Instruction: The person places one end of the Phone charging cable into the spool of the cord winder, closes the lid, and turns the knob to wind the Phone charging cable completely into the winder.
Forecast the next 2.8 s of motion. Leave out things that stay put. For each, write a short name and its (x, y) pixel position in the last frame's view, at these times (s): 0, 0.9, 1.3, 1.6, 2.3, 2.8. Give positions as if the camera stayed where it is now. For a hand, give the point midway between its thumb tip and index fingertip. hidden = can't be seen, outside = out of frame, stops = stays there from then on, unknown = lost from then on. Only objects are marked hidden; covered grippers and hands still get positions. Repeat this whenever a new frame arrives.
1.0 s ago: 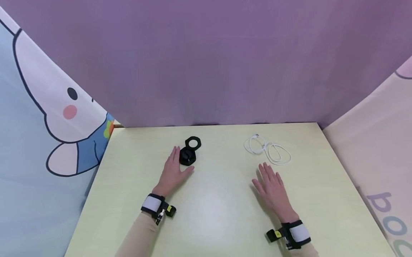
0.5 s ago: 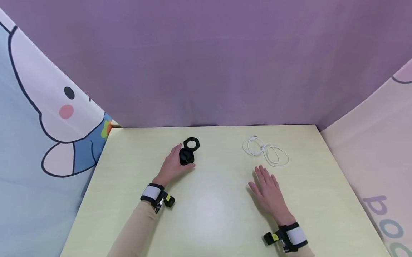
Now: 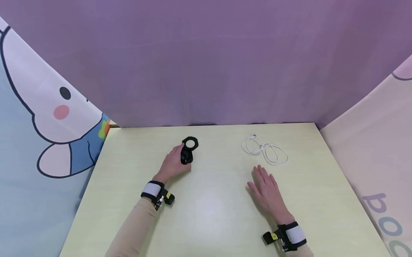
black cord winder with hinged lid: (188, 151) (198, 159) (206, 162) (211, 164) (219, 165) (220, 165)
left hand: (185, 154) (195, 161) (204, 165) (210, 168) (219, 169) (218, 169)
right hand: (251, 177) (245, 178) (239, 178) (233, 176) (222, 168) (219, 168)

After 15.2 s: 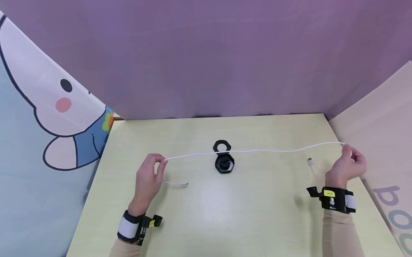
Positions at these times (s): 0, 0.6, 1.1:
white phone charging cable: (254, 151) (247, 164) (246, 170)
left hand: (164, 162) (180, 164) (197, 167)
right hand: (346, 146) (314, 149) (289, 150)

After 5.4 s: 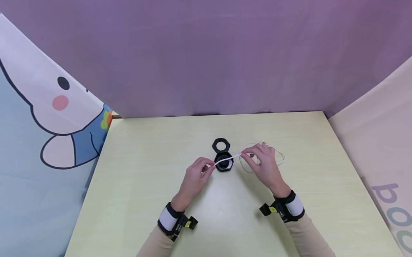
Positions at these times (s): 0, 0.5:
white phone charging cable: (242, 160) (249, 148)

